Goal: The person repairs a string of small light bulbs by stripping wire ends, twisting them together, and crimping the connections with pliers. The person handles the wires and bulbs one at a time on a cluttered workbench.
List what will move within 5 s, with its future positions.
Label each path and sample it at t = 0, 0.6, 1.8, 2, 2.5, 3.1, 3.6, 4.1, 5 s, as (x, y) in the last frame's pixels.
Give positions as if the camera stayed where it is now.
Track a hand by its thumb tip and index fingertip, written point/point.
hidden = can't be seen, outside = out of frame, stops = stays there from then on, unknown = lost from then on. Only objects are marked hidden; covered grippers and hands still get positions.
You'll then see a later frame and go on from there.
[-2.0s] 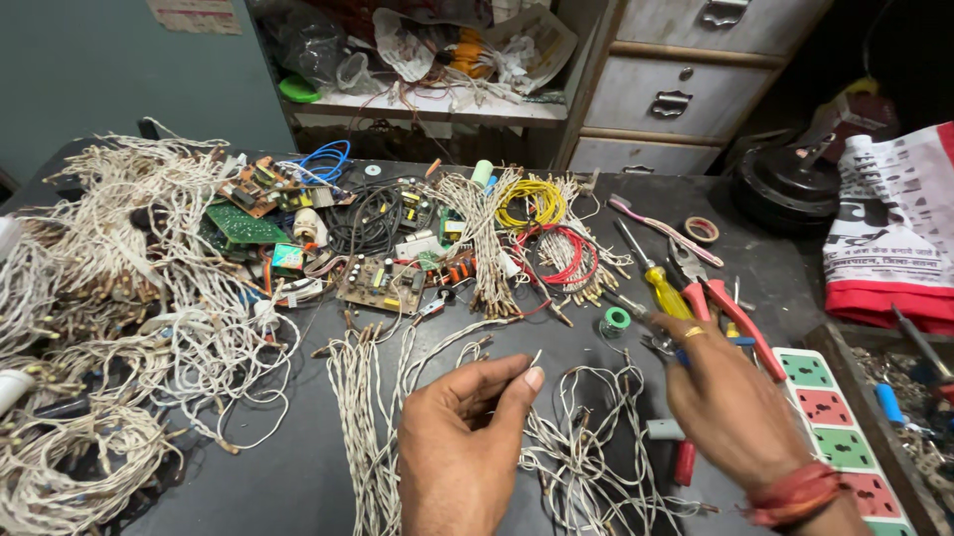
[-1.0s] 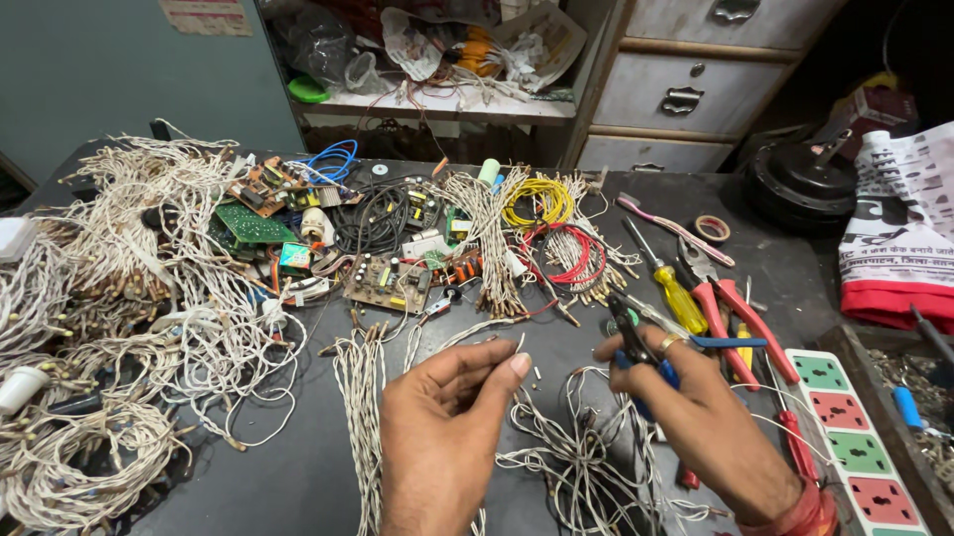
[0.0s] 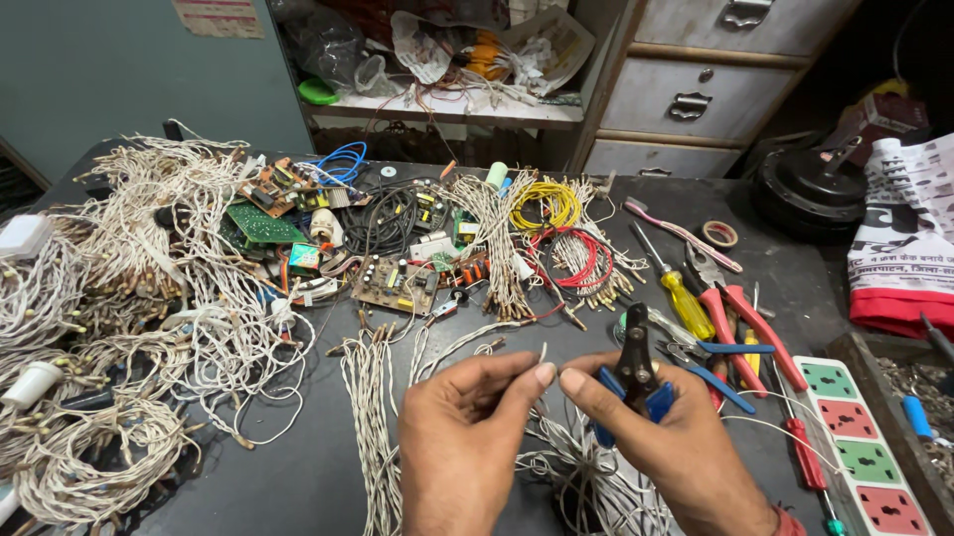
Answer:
blue-handled wire stripper: (635, 375) (647, 371) (593, 387) stops
left hand: (543, 370)/(533, 349) (564, 386)/(562, 357) (546, 372)/(545, 347) (550, 369)/(544, 349) (546, 373)/(543, 350) (548, 366)/(541, 353) (550, 364)/(543, 351) (546, 369)/(542, 352) (555, 367)/(546, 356)
right hand: (579, 388)/(580, 378) (591, 378)/(585, 377) (596, 442)/(595, 422) (599, 423)/(573, 360) (597, 420)/(578, 348) (594, 416)/(573, 353) (594, 411)/(577, 354) (599, 410)/(585, 358) (600, 421)/(595, 376)

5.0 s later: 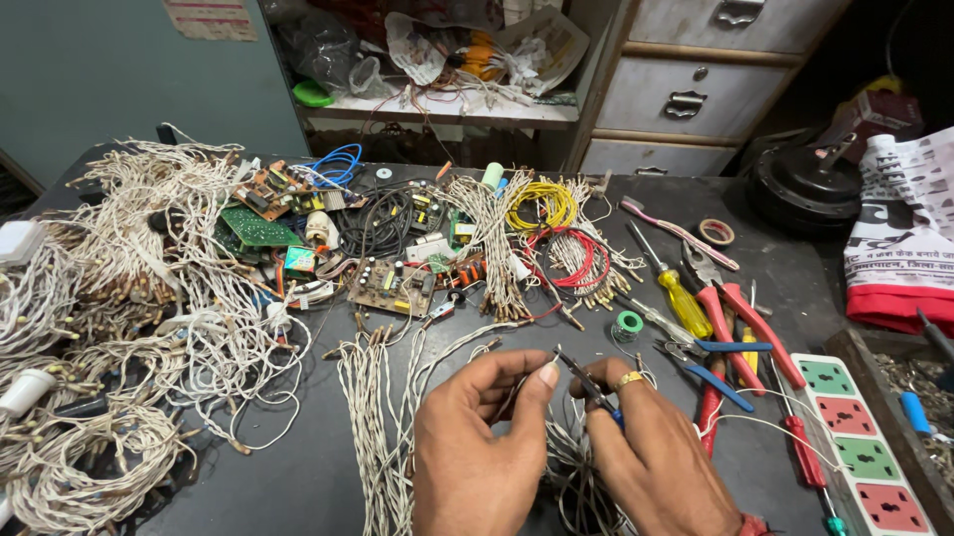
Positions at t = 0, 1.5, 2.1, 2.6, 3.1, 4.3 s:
blue-handled wire stripper: (593, 390) (599, 413) (605, 404) stops
left hand: (553, 367)/(544, 356) (554, 380)/(544, 371) (553, 385)/(543, 381) (555, 383)/(549, 382) (560, 388)/(553, 388) (559, 387)/(554, 380)
right hand: (599, 421)/(593, 376) (601, 446)/(590, 420) (605, 438)/(600, 396) (603, 431)/(600, 368) (605, 431)/(604, 361) (603, 430)/(600, 375)

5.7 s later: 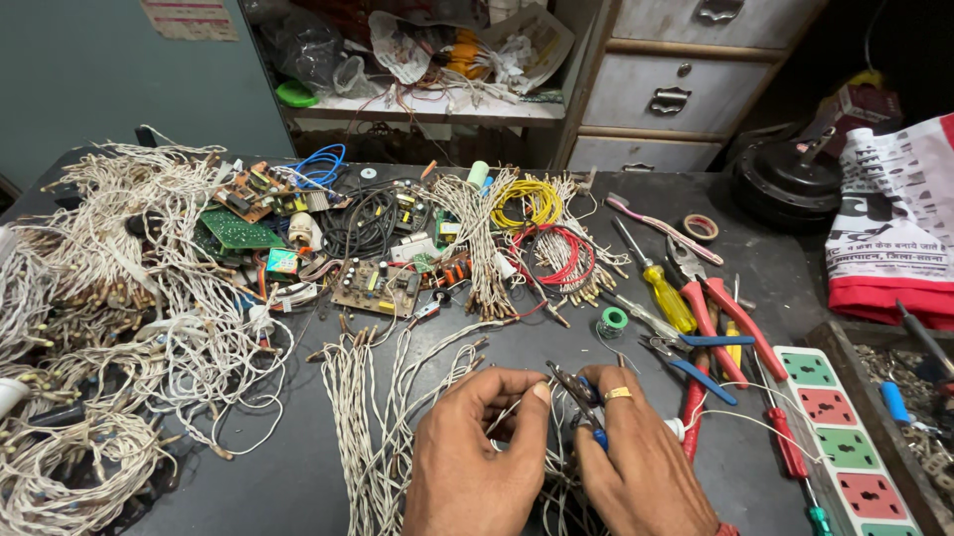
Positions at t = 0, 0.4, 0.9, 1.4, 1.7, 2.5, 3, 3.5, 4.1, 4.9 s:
blue-handled wire stripper: (583, 400) (582, 399) (586, 405) (583, 405) (588, 409) (625, 359) (628, 397) (639, 397) (645, 393) (654, 382)
left hand: (546, 382)/(538, 382) (545, 383)/(537, 383) (537, 377)/(532, 375) (534, 375)/(533, 376) (537, 385)/(536, 383) (528, 382)/(519, 354) (532, 378)/(492, 343) (537, 390)/(503, 359) (554, 403)/(525, 357) (531, 380)/(520, 373)
right hand: (585, 429)/(585, 374) (581, 430)/(582, 377) (587, 437)/(590, 344) (584, 433)/(589, 393) (607, 481)/(591, 436) (619, 389)/(597, 376) (610, 414)/(595, 409) (564, 402)/(556, 401) (580, 390)/(573, 395) (600, 384)/(606, 405)

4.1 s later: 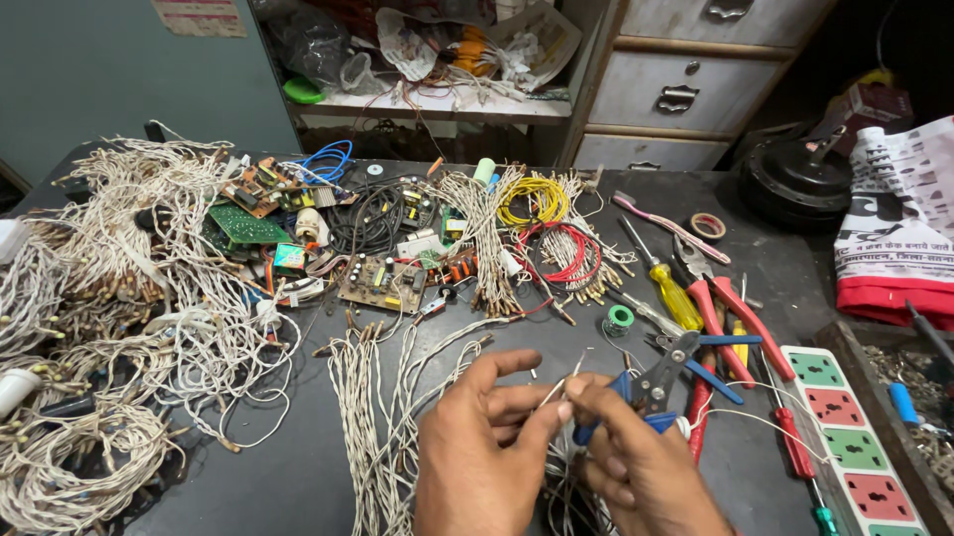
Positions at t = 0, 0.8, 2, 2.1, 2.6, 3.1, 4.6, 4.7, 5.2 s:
blue-handled wire stripper: (650, 392) (660, 381) (595, 397) (595, 398) (592, 399) (587, 399) (604, 390) (621, 392) (599, 404)
left hand: (559, 400)/(530, 354) (536, 377)/(525, 370) (554, 390)/(548, 377) (552, 392)/(548, 379) (555, 386)/(549, 381) (558, 384)/(547, 377) (548, 381)/(541, 381) stops
right hand: (585, 388)/(577, 392) (605, 382)/(611, 403) (594, 430)/(598, 345) (595, 431)/(598, 347) (591, 434)/(593, 349) (588, 437)/(598, 370) (604, 429)/(610, 351) (613, 428)/(611, 365) (592, 424)/(592, 371)

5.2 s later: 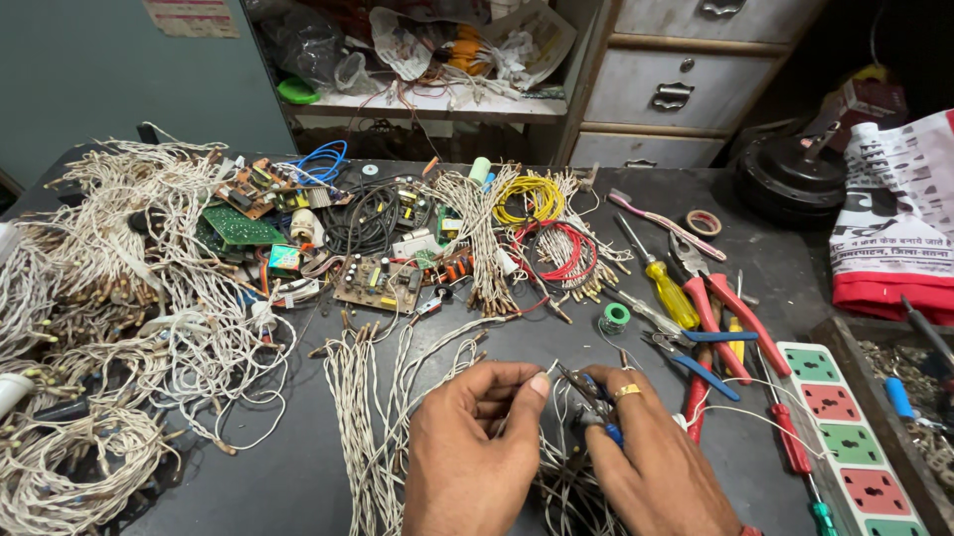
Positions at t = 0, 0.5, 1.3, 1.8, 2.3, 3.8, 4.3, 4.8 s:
blue-handled wire stripper: (596, 402) (598, 410) (679, 348) (622, 355) (615, 358) stops
tangled white wire light string: (566, 472) (568, 472) (591, 458) (584, 457) (558, 468) (567, 473) stops
left hand: (543, 378)/(542, 378) (550, 379)/(545, 378) (548, 396)/(549, 394) (531, 381)/(537, 380) (523, 369)/(519, 357) (544, 390)/(539, 371) (543, 391)/(541, 384) (541, 384)/(537, 397)
right hand: (590, 422)/(589, 369) (600, 443)/(603, 381) (667, 370)/(666, 377) (618, 370)/(642, 355) (566, 406)/(545, 404) (563, 408)/(554, 396) (561, 413)/(553, 401) (559, 417)/(549, 404)

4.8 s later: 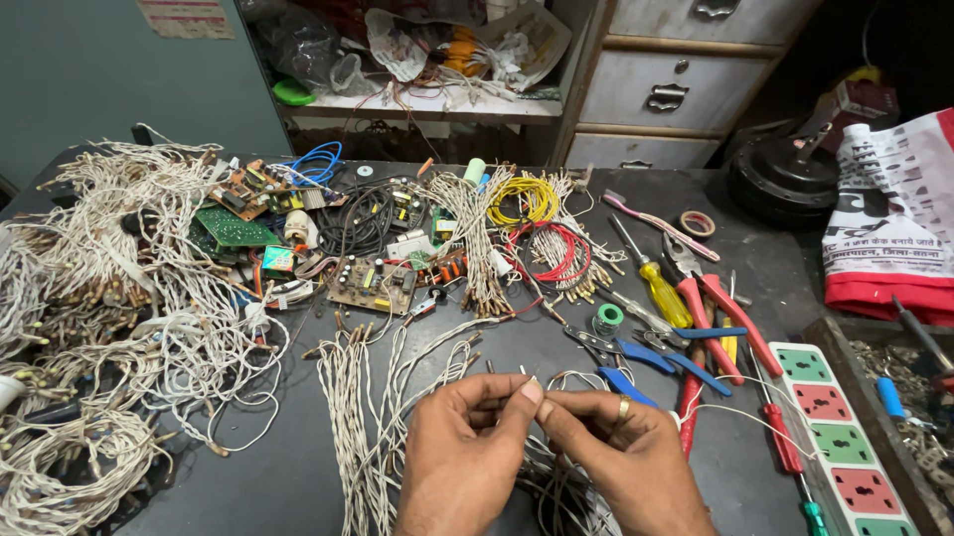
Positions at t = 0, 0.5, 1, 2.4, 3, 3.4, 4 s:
red-handled combination pliers: (699, 287) (699, 287) (699, 287) (878, 245) (657, 361) (620, 375) (613, 375)
tangled white wire light string: (560, 476) (579, 455) (579, 455) (581, 453) (573, 463) (566, 470) (562, 472)
left hand: (534, 385)/(531, 397) (519, 380)/(506, 385) (513, 380)/(503, 383) (515, 393)/(509, 387) (489, 387)/(489, 371) (488, 388)/(495, 377) (490, 387)/(493, 386)
right hand: (553, 417)/(543, 405) (669, 345)/(663, 330) (709, 343)/(714, 330) (847, 249)/(818, 254) (695, 381)/(676, 323) (672, 391)/(630, 331) (669, 392)/(621, 327)

